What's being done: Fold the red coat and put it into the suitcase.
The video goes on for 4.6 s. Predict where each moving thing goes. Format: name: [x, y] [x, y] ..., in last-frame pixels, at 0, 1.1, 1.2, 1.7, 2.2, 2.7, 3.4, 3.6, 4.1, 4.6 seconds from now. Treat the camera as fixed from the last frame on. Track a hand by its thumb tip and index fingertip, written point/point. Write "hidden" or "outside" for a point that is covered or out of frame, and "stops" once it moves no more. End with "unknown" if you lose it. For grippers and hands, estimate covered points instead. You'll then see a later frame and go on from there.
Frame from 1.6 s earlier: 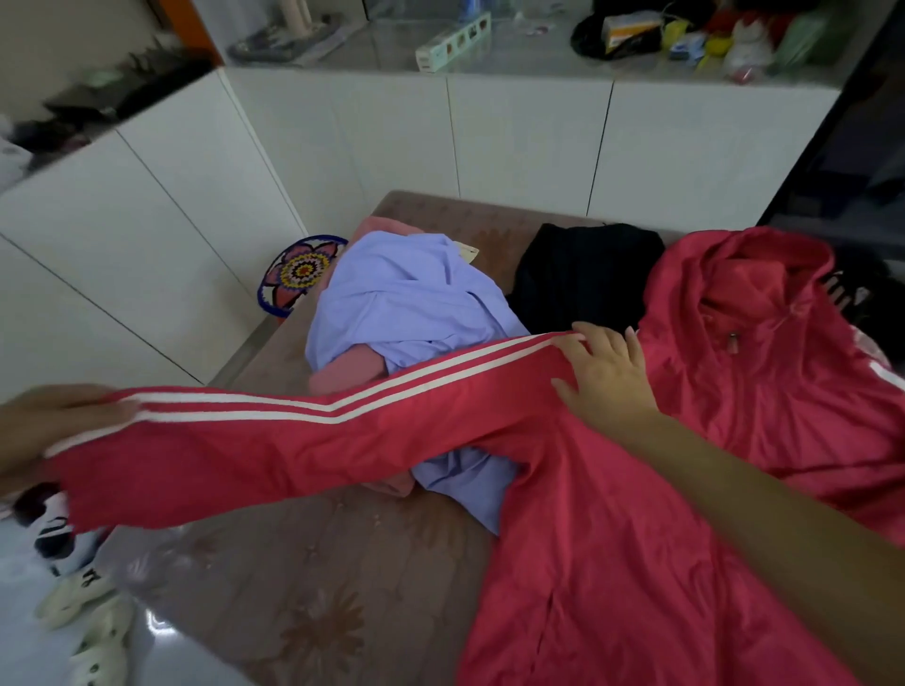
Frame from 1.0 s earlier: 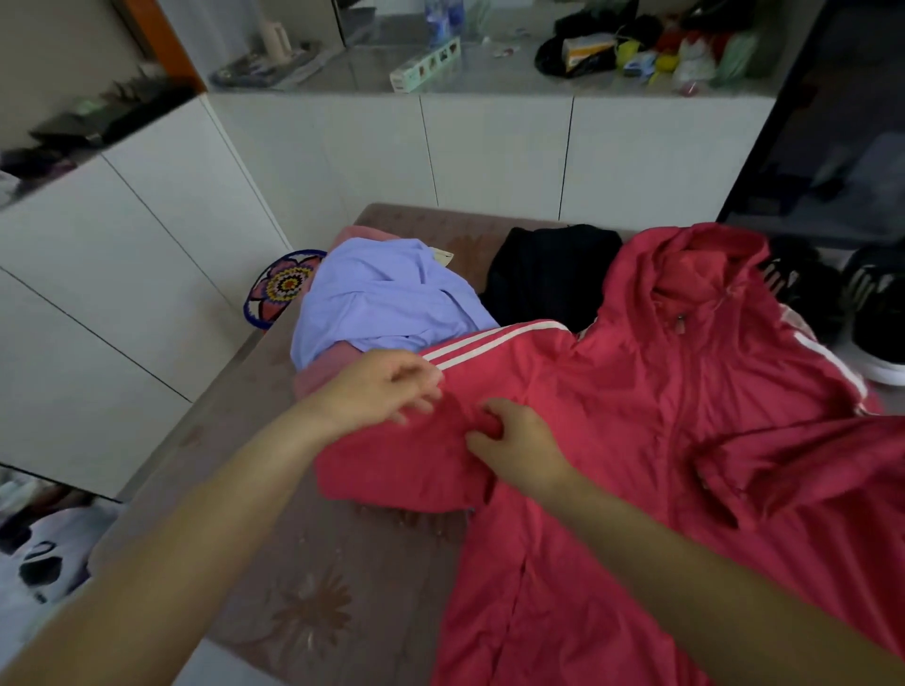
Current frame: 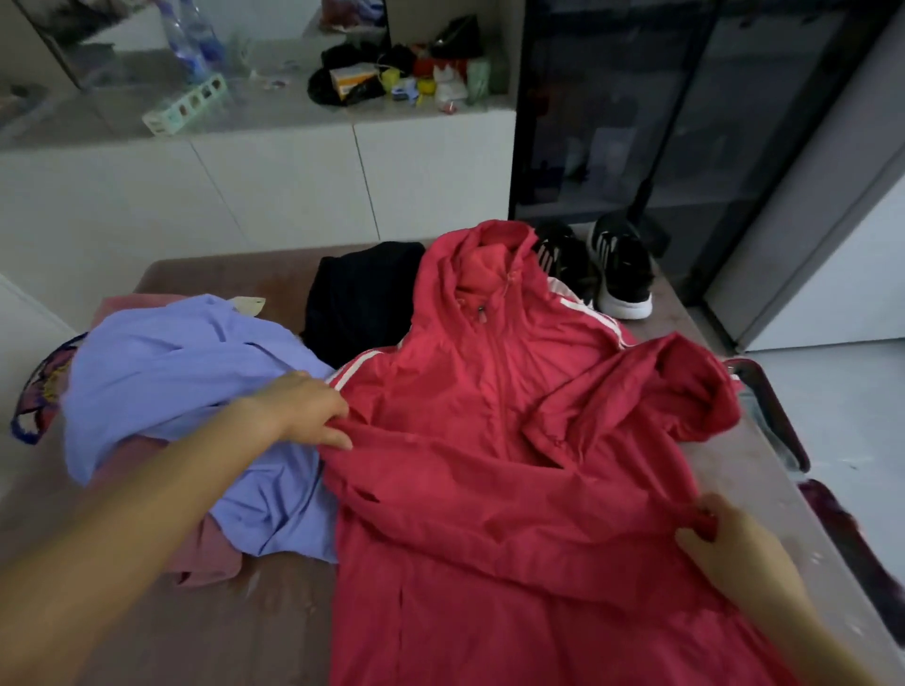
red hooded jacket with white stripes: [516, 474] [538, 469] [536, 468] [524, 493] [525, 490] [505, 433] [501, 414] [503, 392] [517, 430] [515, 451]
left hand: [358, 442]/[329, 423] [514, 361]/[510, 371] [477, 393]/[479, 403] [415, 684]/[397, 663] [473, 482]/[452, 430] [433, 289]/[404, 262] [426, 258]/[427, 269] [392, 244]/[392, 242] [377, 426]/[391, 421] [438, 368]/[414, 312]
right hand: [674, 542]/[685, 517] [700, 406]/[702, 401] [698, 407]/[704, 401] [677, 481]/[664, 459] [628, 459]/[626, 438] [556, 266]/[565, 271] [516, 246]/[520, 248] [549, 222]/[543, 206] [647, 414]/[599, 401] [540, 352]/[544, 301]

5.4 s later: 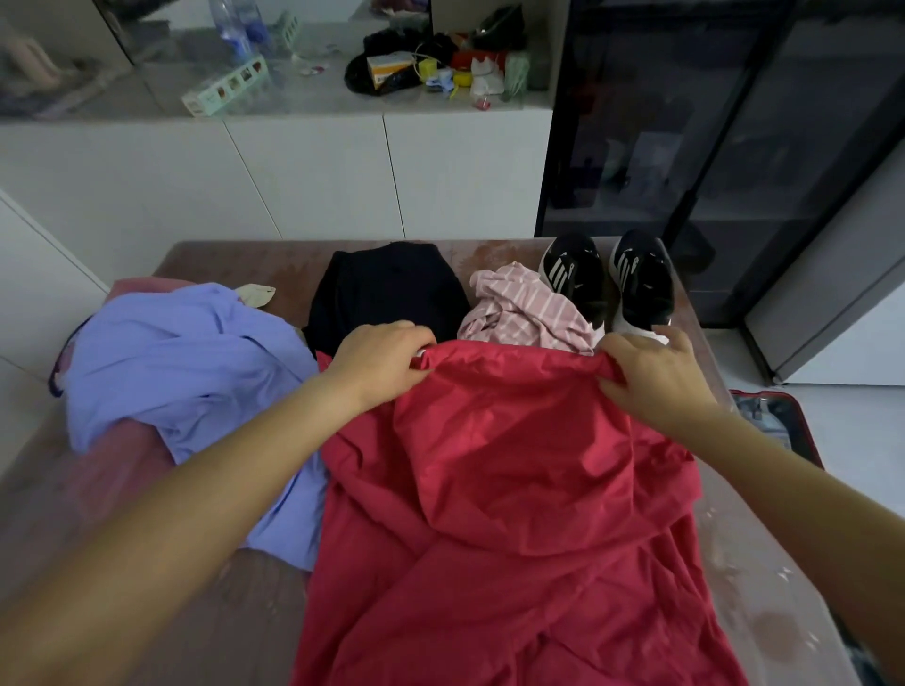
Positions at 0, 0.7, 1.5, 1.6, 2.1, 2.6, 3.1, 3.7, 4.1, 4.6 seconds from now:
red hooded jacket with white stripes: [512, 516] [519, 647] [521, 635] [519, 636] [527, 552] [531, 640] [530, 668] [528, 636] [530, 643] [538, 648]
left hand: [442, 358]/[434, 346] outside/[449, 624] [452, 542]/[452, 466] [409, 486]/[412, 435] [392, 389]/[380, 385] outside [518, 682]/[514, 563] [517, 644]/[508, 549] [357, 602]/[302, 545] [363, 626]/[336, 589]
right hand: [604, 377]/[605, 358] outside/[603, 617] [588, 560]/[572, 495] [604, 490]/[607, 458] [664, 413]/[671, 404] outside/[731, 655] outside/[565, 582] [535, 650]/[546, 561] [526, 652]/[539, 553] [502, 651]/[521, 577]

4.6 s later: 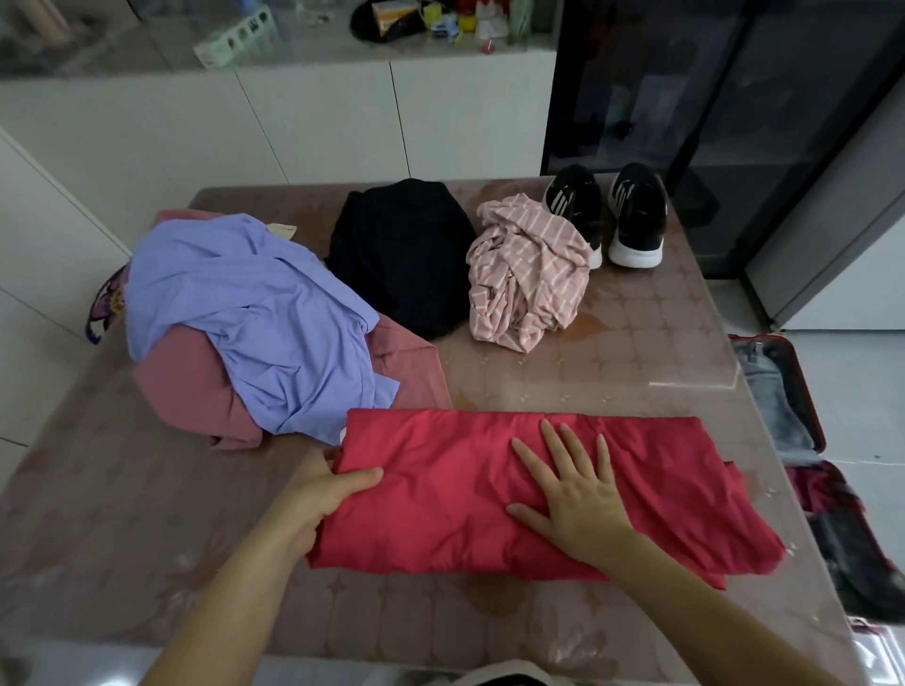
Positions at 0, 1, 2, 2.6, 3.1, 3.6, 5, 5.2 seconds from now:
red hooded jacket with white stripes: [537, 495] [648, 489] [647, 493] [619, 500] [796, 535] outside [861, 535] [832, 533]
left hand: [394, 471]/[369, 453] [616, 428]/[614, 395] [632, 494]/[608, 433] [581, 479]/[525, 454] [747, 513]/[678, 456] outside [823, 543]/[820, 513] [799, 541]/[793, 507]
right hand: [507, 501]/[524, 455] [663, 434]/[676, 441] [662, 473]/[677, 413] [642, 486]/[681, 471] [820, 528]/[832, 521] outside [879, 540]/[865, 513] [845, 536]/[831, 511]

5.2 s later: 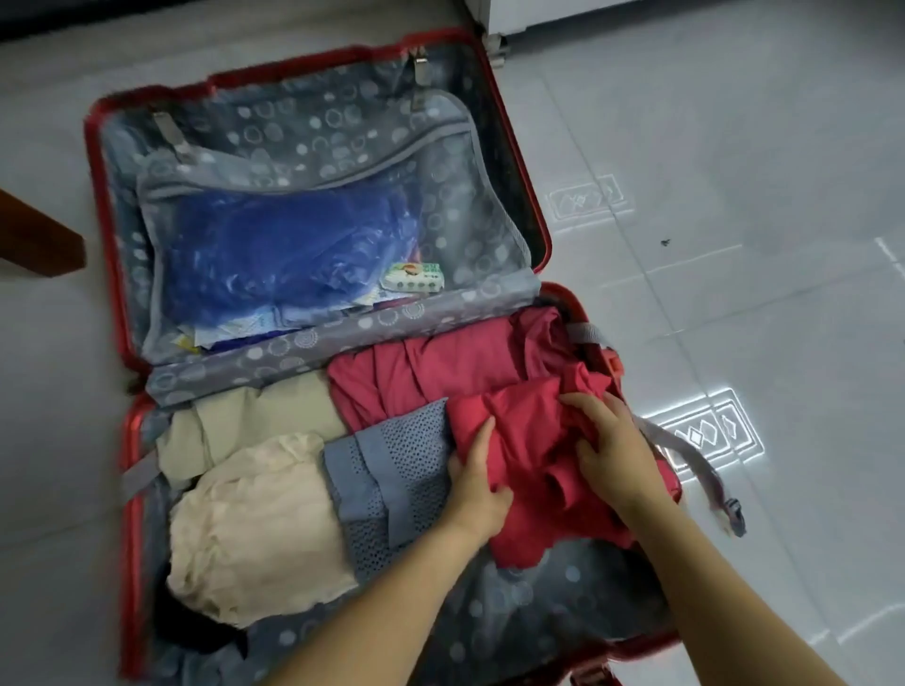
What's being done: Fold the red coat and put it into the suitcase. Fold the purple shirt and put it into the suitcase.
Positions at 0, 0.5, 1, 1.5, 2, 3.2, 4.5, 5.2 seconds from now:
red hooded jacket with white stripes: [544, 464] [505, 474] [510, 473] [507, 464] [484, 458] stops
left hand: [503, 486]/[493, 410] [488, 491]/[467, 422] [501, 526]/[496, 451] [486, 533]/[482, 468] [292, 653]/[305, 517] unknown
right hand: [586, 446]/[561, 396] [547, 443]/[536, 405] [539, 497]/[534, 472] [513, 504]/[510, 455] outside/[565, 560] unknown

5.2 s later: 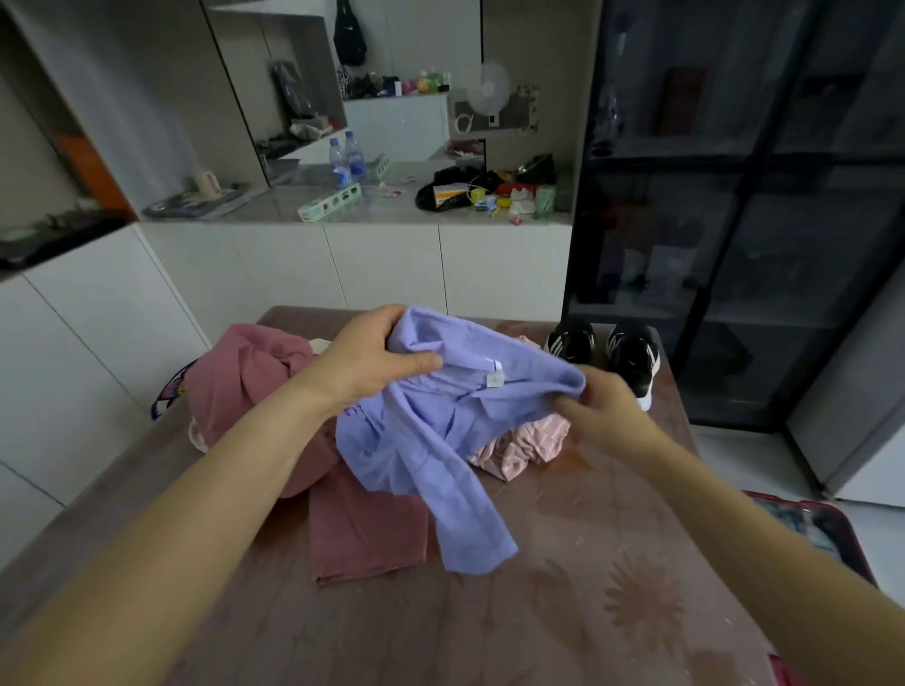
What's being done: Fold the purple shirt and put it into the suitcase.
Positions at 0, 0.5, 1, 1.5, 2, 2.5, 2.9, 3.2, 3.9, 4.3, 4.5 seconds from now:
purple polo shirt: [438, 417] [489, 420] [509, 434] [509, 382] [539, 422] outside hidden hidden outside [528, 542] [533, 528]
left hand: [437, 356]/[431, 333] [448, 318]/[438, 311] [451, 371]/[449, 355] [437, 300]/[423, 304] [414, 280]/[398, 280] [311, 229]/[262, 260] [69, 132]/[70, 146] unknown
right hand: [549, 395]/[548, 396] [584, 373]/[597, 369] [637, 366]/[648, 377] [705, 285]/[679, 284] [753, 260]/[741, 262] outside unknown

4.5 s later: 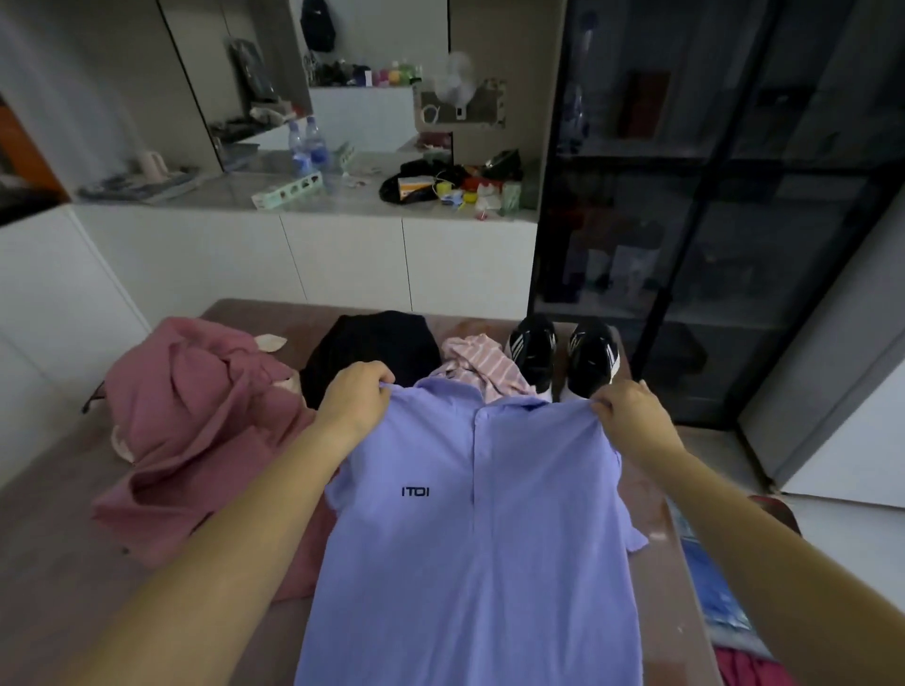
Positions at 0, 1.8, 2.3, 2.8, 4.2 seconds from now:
purple polo shirt: [478, 545] [457, 661] [455, 650] [467, 661] [487, 575]
left hand: [376, 382]/[385, 385] [367, 417]/[357, 427] [373, 382]/[351, 398] [395, 418]/[398, 425] [411, 461]/[387, 467]
right hand: [605, 397]/[597, 410] outside outside outside [532, 395]/[543, 406]

